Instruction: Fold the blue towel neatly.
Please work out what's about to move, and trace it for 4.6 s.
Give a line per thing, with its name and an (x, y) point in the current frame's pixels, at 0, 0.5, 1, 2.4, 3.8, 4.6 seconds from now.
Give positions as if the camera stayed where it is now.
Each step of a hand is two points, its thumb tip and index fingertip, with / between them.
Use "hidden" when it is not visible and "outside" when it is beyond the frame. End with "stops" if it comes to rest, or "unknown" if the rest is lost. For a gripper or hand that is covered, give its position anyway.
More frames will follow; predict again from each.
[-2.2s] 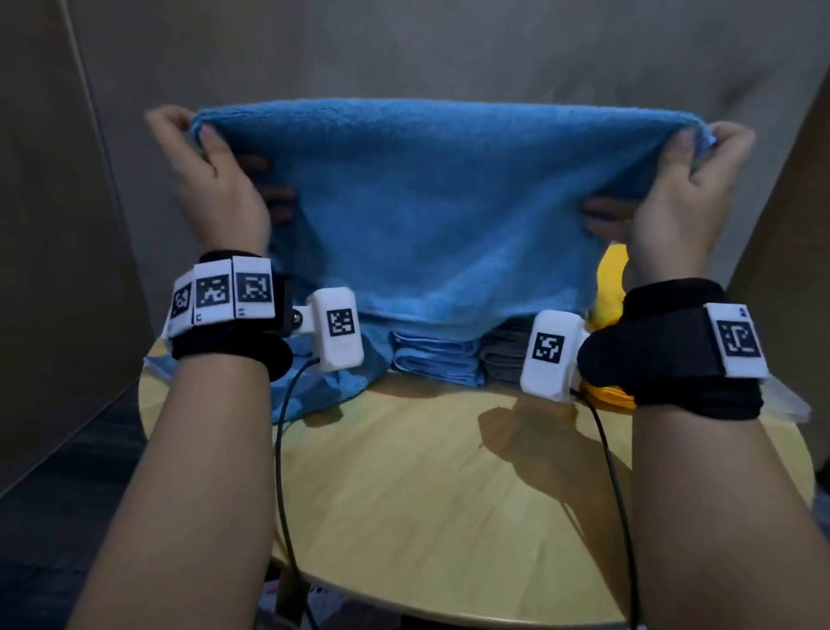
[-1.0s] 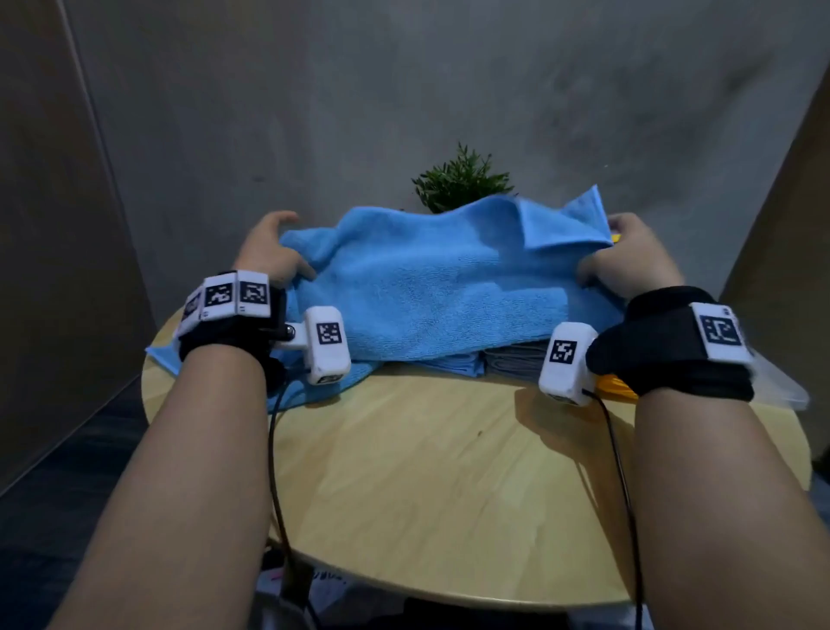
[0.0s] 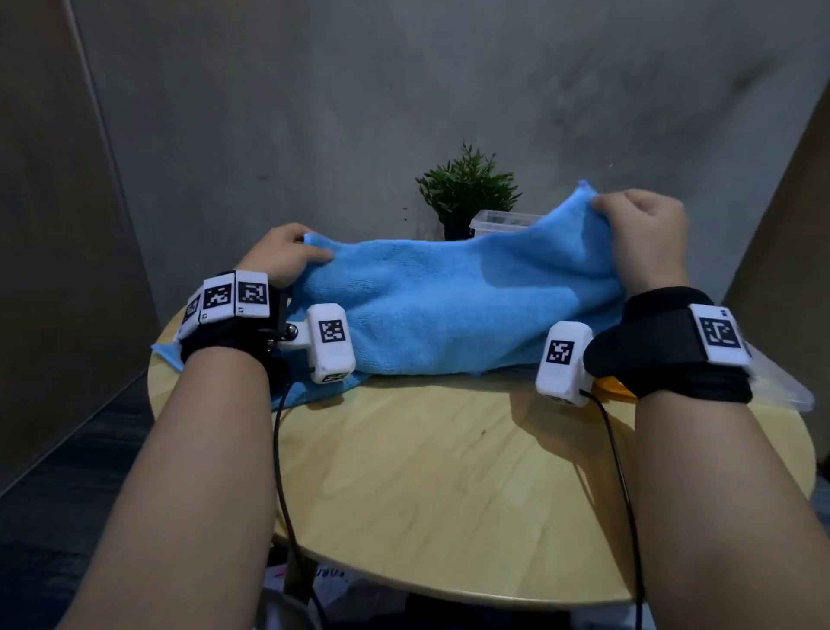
blue microfiber towel: (460, 301) (465, 321) (494, 302) (482, 301) (475, 277) (465, 276)
left hand: (330, 255)/(329, 250) (336, 312)/(327, 319) (345, 328)/(353, 323) (344, 247)/(353, 225) (312, 195)/(312, 199) (288, 183)/(281, 186)
right hand: (597, 198)/(620, 228) (570, 268)/(574, 274) (615, 183)/(615, 171) (657, 242)/(648, 208) (674, 184)/(670, 190) (651, 188)/(658, 181)

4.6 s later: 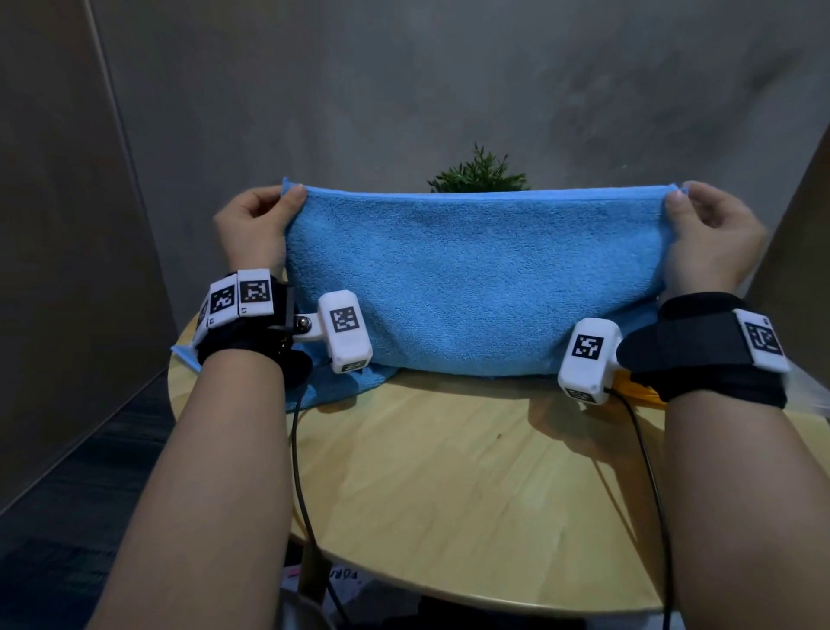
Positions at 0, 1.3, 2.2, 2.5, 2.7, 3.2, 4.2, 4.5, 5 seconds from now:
blue microfiber towel: (480, 279) (462, 310) (444, 283) (457, 269) (463, 263) (448, 309) (434, 260) (421, 234) (414, 220)
left hand: (305, 187)/(298, 191) (456, 212)/(450, 211) (392, 161)/(403, 152) (371, 164)/(371, 150) (371, 175)/(369, 152) (463, 246)/(464, 215) (381, 177)/(383, 170) (351, 149)/(348, 146) (334, 136)/(350, 111)
right hand: (670, 188)/(677, 182) (459, 231)/(450, 231) (486, 246)/(492, 272) (530, 201)/(557, 198) (543, 185)/(576, 126) (447, 210)/(466, 135) (537, 229)/(537, 216) (509, 201)/(518, 184) (463, 232)/(492, 189)

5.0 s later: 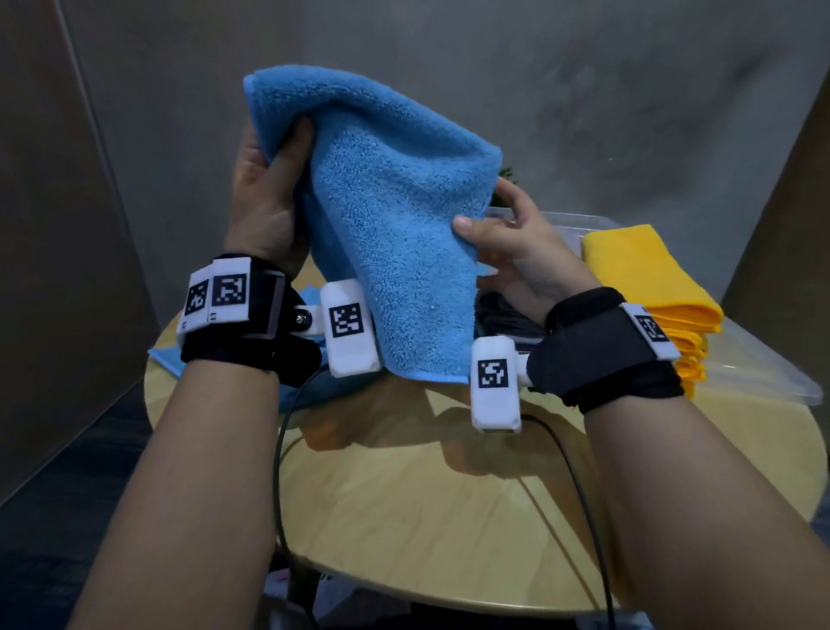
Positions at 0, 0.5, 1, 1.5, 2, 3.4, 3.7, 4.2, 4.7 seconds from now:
blue microfiber towel: (396, 214) (428, 243) (430, 253) (439, 229) (469, 201) (466, 263) (465, 261) (455, 264) (455, 264)
blue microfiber towel: (314, 383) (314, 383) (314, 383) (314, 383) (314, 383) (314, 383) (314, 383) (328, 347) (402, 195)
left hand: (309, 127)/(324, 101) (358, 161)/(354, 151) (360, 176)/(334, 175) (366, 211)/(350, 156) (396, 232)/(387, 168) (426, 300)/(480, 292) (437, 318)/(480, 303) (353, 353)/(338, 315) (391, 127)/(401, 121)
right hand: (446, 226)/(475, 183) (496, 186)/(480, 192) (499, 218)/(519, 173) (515, 248)/(525, 169) (547, 202)/(561, 144) (499, 271)/(501, 261) (485, 282)/(486, 287) (475, 301)/(491, 278) (494, 217)/(493, 225)

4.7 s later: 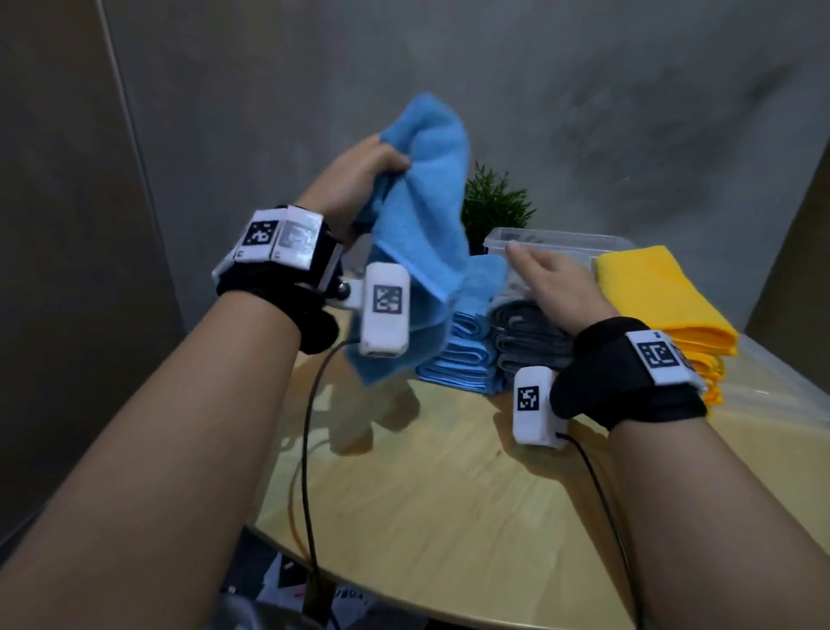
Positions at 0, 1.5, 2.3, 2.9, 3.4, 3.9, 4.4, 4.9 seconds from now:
blue microfiber towel: (415, 234) (505, 236) (454, 279) (445, 288) (451, 309) (435, 296) (420, 269) (423, 296)
left hand: (408, 161)/(418, 155) (427, 267)/(407, 213) (318, 200)/(313, 197) (304, 230)/(308, 197) (291, 222)/(282, 195) (265, 219)/(253, 197) (203, 175)/(189, 166) (228, 190)/(218, 173)
right hand: (506, 241)/(506, 248) (639, 213)/(568, 210) (633, 208)/(613, 216) (604, 218)/(546, 232) (603, 225)/(624, 201) (604, 237)/(612, 203) (625, 178)/(634, 167) (591, 213)/(612, 213)

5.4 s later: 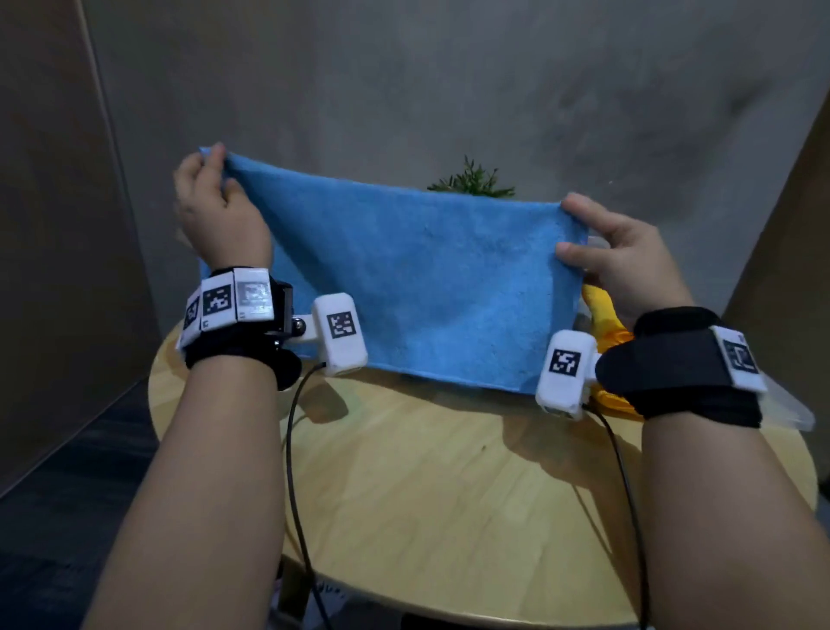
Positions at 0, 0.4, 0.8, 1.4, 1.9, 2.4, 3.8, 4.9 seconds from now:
blue microfiber towel: (415, 279) (441, 298) (447, 295) (434, 304) (454, 298) (463, 298) (444, 311) (469, 313)
left hand: (223, 185)/(215, 142) (255, 198)/(236, 166) (261, 184)/(259, 196) (375, 185)/(387, 174) (457, 206)/(434, 188) (478, 214)/(467, 183) (358, 232)/(397, 215) (433, 199)/(443, 182)
right hand: (555, 245)/(557, 201) (589, 246)/(603, 232) (607, 237)/(607, 238) (496, 229)/(500, 220) (445, 214)/(449, 199) (469, 190)/(498, 204) (503, 242)/(543, 254) (488, 225)/(511, 163)

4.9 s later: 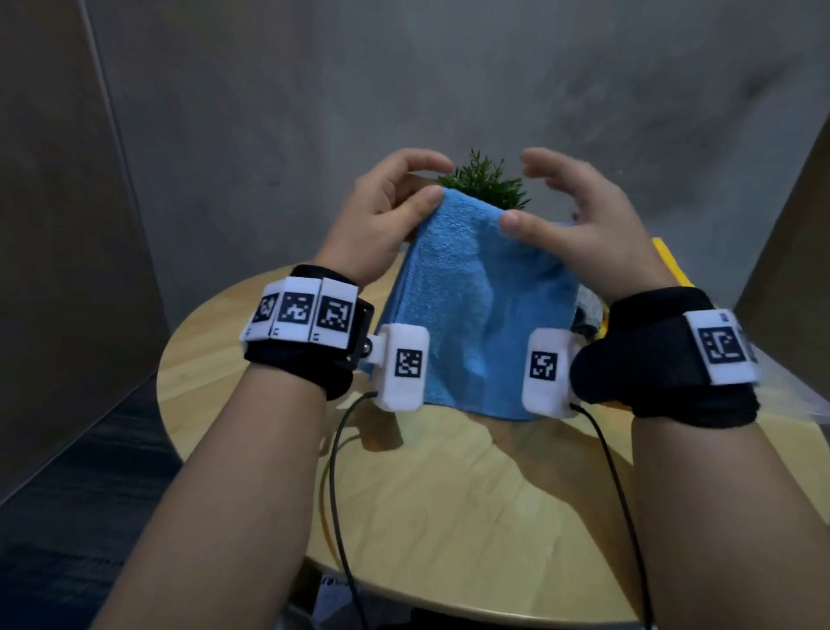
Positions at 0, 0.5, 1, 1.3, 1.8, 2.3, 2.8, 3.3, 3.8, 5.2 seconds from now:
blue microfiber towel: (477, 305) (511, 261) (467, 267) (469, 275) (471, 282) (486, 300) (471, 315) (473, 314) (472, 311) (449, 297)
left hand: (440, 189)/(450, 171) (449, 265)/(448, 250) (404, 191)/(401, 141) (401, 169)/(396, 193) (419, 192)/(400, 188) (421, 262)/(423, 196) (466, 261)/(460, 195) (452, 245)/(453, 193) (442, 238)/(444, 196) (395, 195)/(389, 183)
right hand: (496, 215)/(520, 150) (587, 146)/(590, 165) (548, 180)/(546, 207) (550, 188)/(552, 170) (554, 201)/(555, 182) (564, 233)/(561, 212) (459, 238)/(455, 211) (465, 237)/(454, 216) (482, 231)/(486, 226) (515, 246)/(531, 255)

